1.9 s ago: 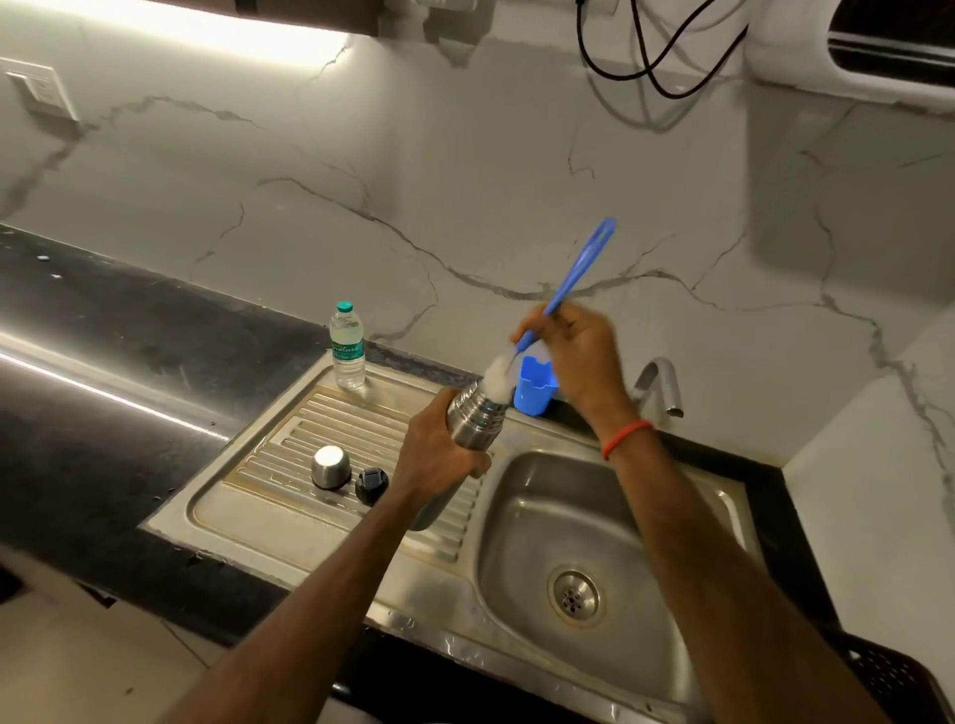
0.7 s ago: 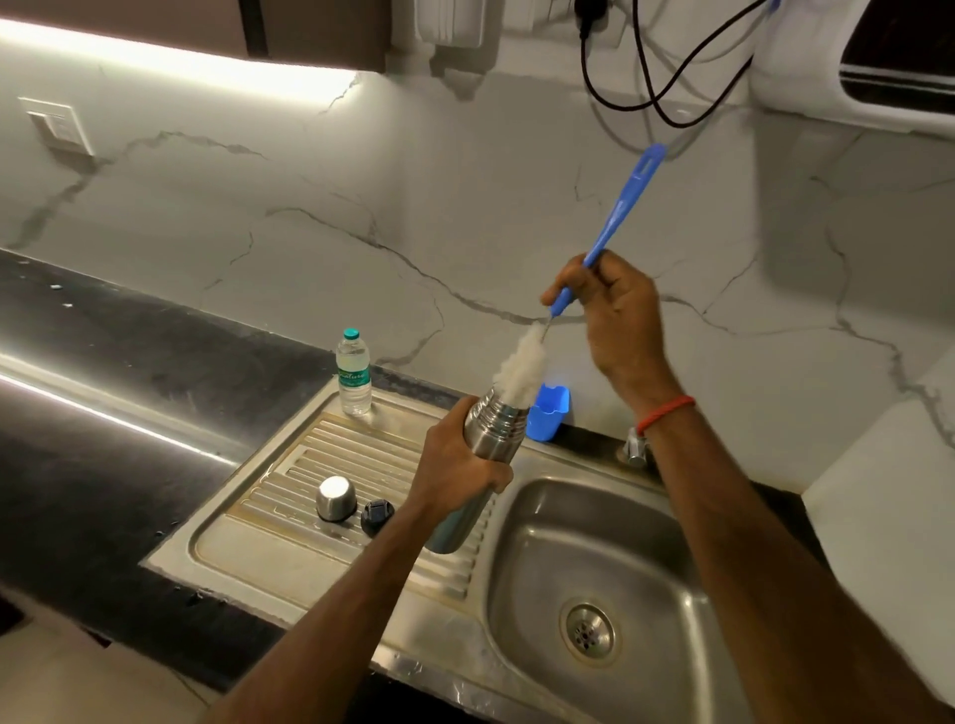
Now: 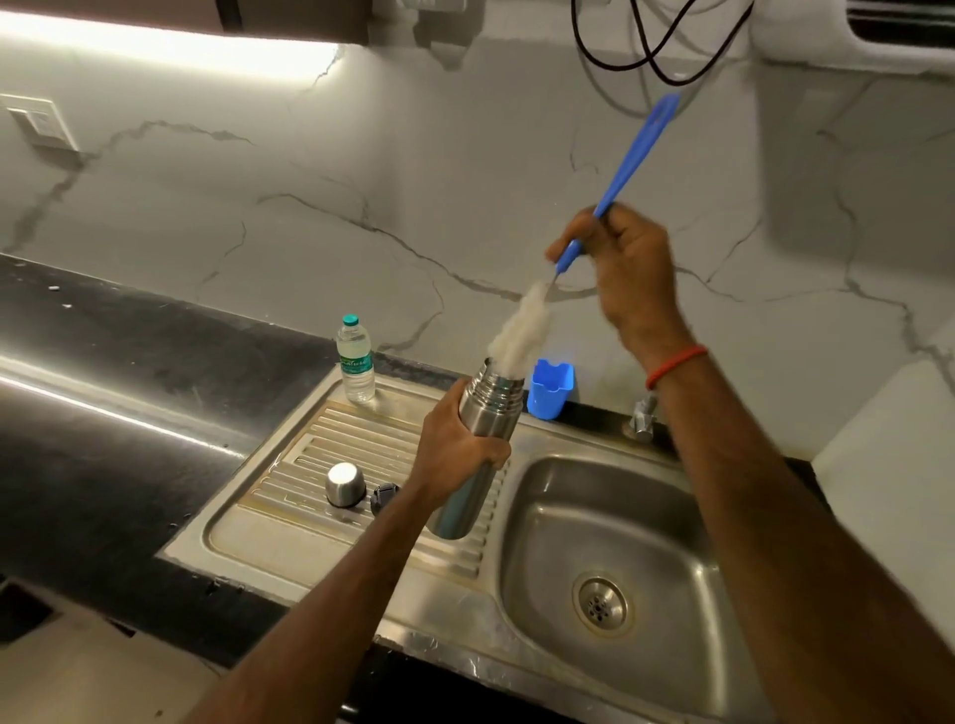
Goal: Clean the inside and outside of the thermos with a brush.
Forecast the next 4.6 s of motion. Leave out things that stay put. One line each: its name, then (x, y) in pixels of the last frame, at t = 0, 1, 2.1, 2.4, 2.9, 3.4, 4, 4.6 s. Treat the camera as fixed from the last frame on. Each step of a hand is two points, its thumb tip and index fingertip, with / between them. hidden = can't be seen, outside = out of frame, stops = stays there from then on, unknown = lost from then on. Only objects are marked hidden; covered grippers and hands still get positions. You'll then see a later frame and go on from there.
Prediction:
stainless steel thermos: (476, 452) (477, 459) (482, 510) (482, 484) (469, 485) (456, 490) (461, 494) (474, 493)
blue and white bottle brush: (551, 282) (542, 315) (790, 116) (746, 208) (593, 392) (561, 398) (566, 420) (540, 396)
left hand: (509, 454)/(498, 393) (512, 461)/(498, 401) (517, 499)/(504, 442) (507, 468)/(482, 416) (479, 422)/(465, 427) (450, 429)/(463, 448) (494, 445)/(457, 435) (494, 445)/(476, 432)
right hand: (574, 225)/(565, 243) (573, 252)/(557, 277) (823, 50)/(784, 82) (855, 83)/(811, 119) (621, 368)/(595, 403) (604, 431)/(589, 439) (606, 445)/(599, 432) (582, 424)/(575, 409)

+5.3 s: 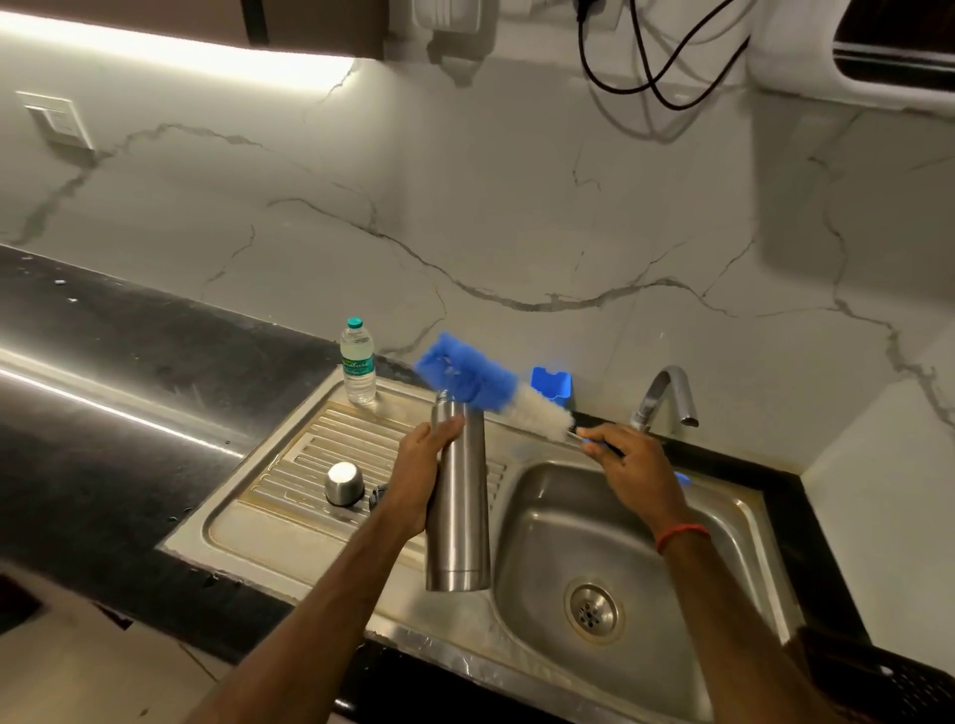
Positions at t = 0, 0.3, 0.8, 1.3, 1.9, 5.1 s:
stainless steel thermos: (458, 493) (469, 502) (467, 502) (476, 502) (466, 502) hidden
blue and white bottle brush: (546, 417) (503, 395) (504, 395) (522, 400) (567, 426) (537, 468)
left hand: (467, 421)/(464, 431) (482, 419)/(486, 443) (475, 416)/(497, 448) stops
right hand: (587, 450)/(580, 438) (545, 430)/(542, 418) (554, 429)/(549, 421) (568, 433)/(562, 423) (600, 461)/(594, 454) (585, 500)/(580, 516)

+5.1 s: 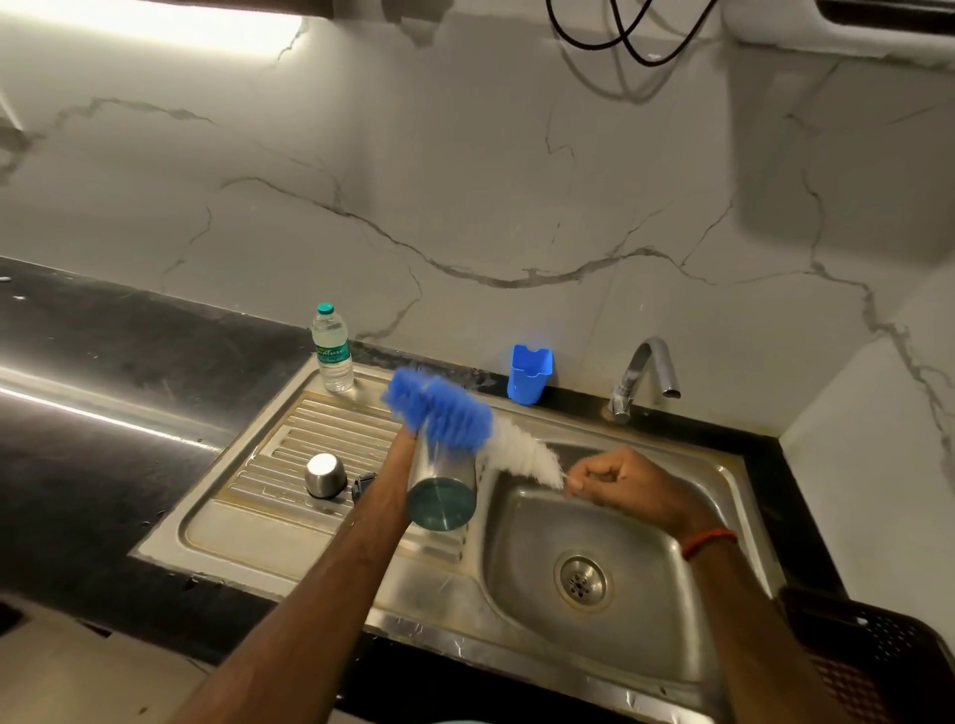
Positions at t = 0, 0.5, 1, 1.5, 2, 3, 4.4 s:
stainless steel thermos: hidden (446, 452) (444, 456) (442, 474) (428, 474) (432, 450) (455, 442)
blue and white bottle brush: (519, 451) (527, 408) (532, 414) (506, 462) (502, 463) (509, 431) (493, 418)
right hand: (570, 480)/(565, 496) (557, 439)/(549, 440) (566, 442)/(557, 441) (554, 474)/(546, 481) (551, 483)/(546, 497) (551, 466)/(541, 470) (547, 442)/(538, 443)

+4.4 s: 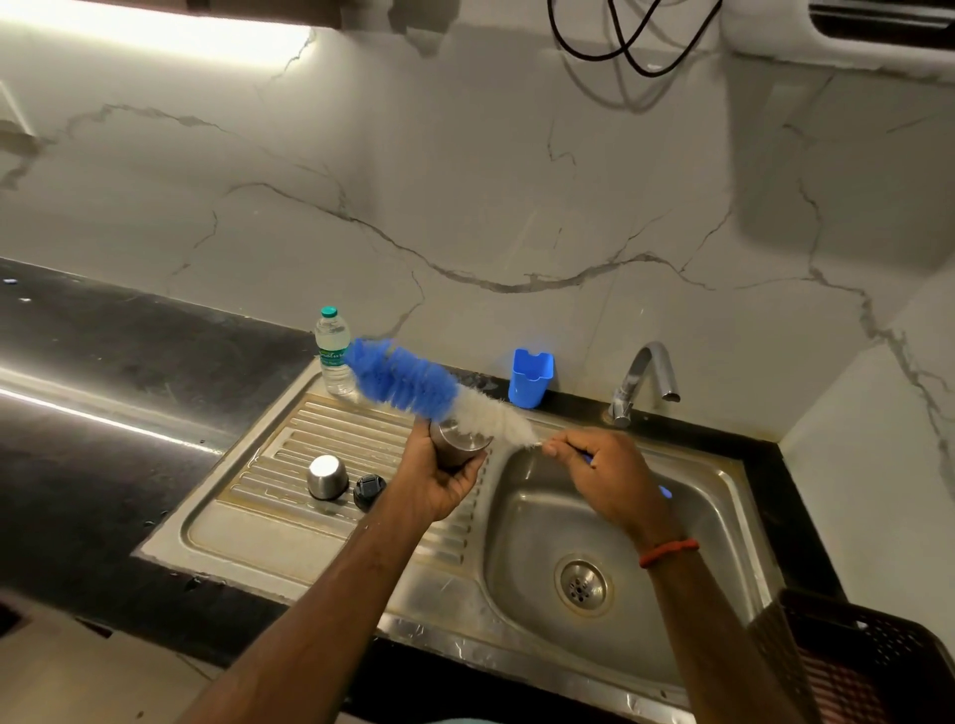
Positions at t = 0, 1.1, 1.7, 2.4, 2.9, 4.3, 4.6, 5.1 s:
stainless steel thermos: (457, 443) (461, 431) (473, 454) (478, 433) (450, 403) (448, 414) (447, 413) (452, 419)
blue and white bottle brush: (495, 419) (481, 444) (500, 421) (508, 404) (558, 377) (537, 306) (541, 306) (537, 318)
left hand: (449, 399)/(477, 432) (447, 415)/(474, 432) (464, 422)/(495, 447) (469, 401)/(490, 427) (443, 373)/(463, 392) (456, 407)/(417, 367) (454, 404)/(417, 365) (465, 415)/(427, 367)
right hand: (548, 443)/(539, 445) (543, 469)/(535, 458) (545, 457)/(539, 446) (565, 433)/(553, 447) (601, 410)/(588, 428) (542, 281)/(536, 299) (543, 293)/(542, 298) (547, 342)/(561, 330)

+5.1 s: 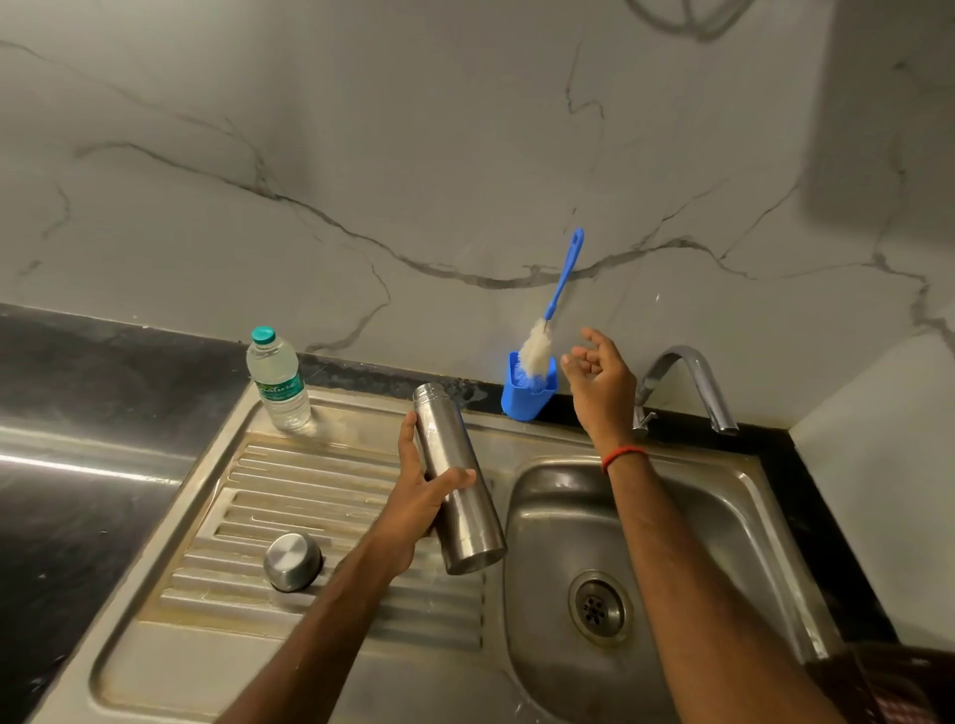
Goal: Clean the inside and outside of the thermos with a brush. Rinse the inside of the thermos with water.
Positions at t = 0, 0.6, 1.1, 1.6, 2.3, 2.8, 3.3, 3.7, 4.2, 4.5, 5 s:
stainless steel thermos: (457, 481) (585, 538) (683, 569) (684, 567) (671, 522) (664, 522) (655, 506) (659, 509) (667, 501) (657, 507) (647, 546)
left hand: (474, 475)/(414, 409) (611, 578)/(576, 450) (641, 498)/(623, 469) (672, 433)/(657, 445) (656, 420)/(637, 415) (644, 411)/(632, 429) (631, 448)/(630, 470) (617, 464)/(623, 486) (610, 472)/(615, 496) (614, 478)/(616, 504) (656, 510)/(631, 488)
right hand: (565, 361)/(578, 342) (580, 491)/(596, 444) (658, 543)/(686, 503) (656, 551)/(682, 509) (644, 520)/(671, 486) (640, 523)/(663, 486) (637, 517)/(666, 468) (639, 520)/(666, 470) (642, 509)/(667, 465) (639, 516)/(659, 469) (656, 494)/(659, 485)

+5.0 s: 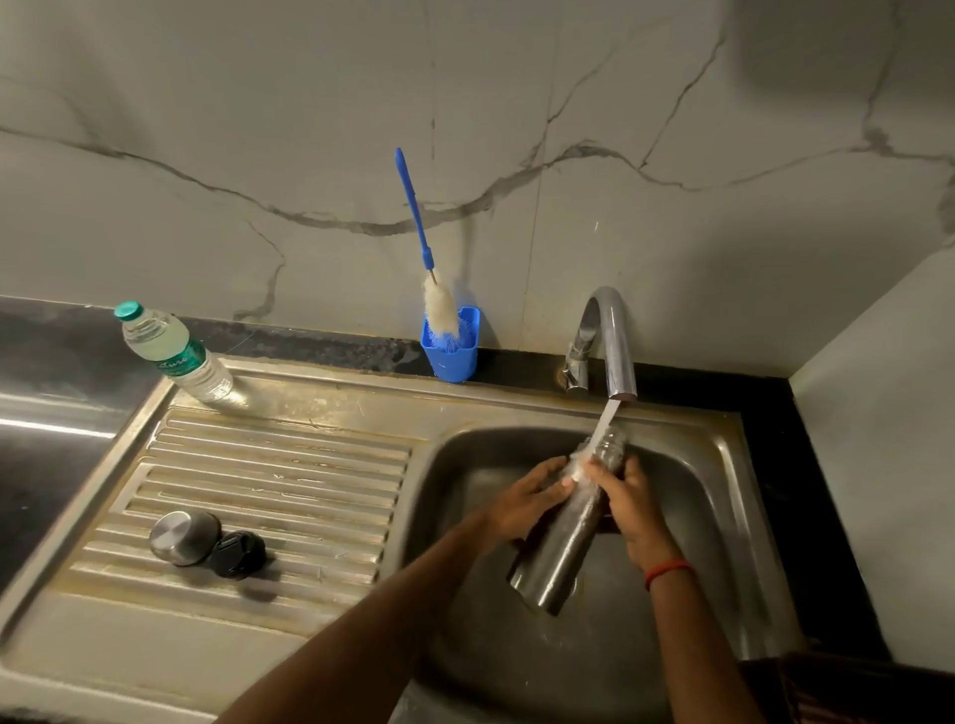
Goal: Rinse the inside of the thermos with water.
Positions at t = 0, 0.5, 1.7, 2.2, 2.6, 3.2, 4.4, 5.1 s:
stainless steel thermos: (569, 522) (576, 514) (557, 515) (586, 494) (578, 482) (582, 492) (576, 520) (559, 556)
left hand: (576, 484)/(563, 456) (575, 477)/(583, 495) (567, 501)/(575, 465) (541, 460)/(548, 451) (536, 443)/(540, 443) (545, 446)/(549, 447) (591, 442)/(586, 438) (578, 490)/(579, 488)
right hand: (581, 465)/(595, 453) (580, 491)/(567, 490) (584, 471)/(583, 478) (555, 490)/(579, 434) (558, 506)/(584, 440) (568, 502)/(592, 440) (591, 449)/(618, 432) (579, 472)/(601, 460)

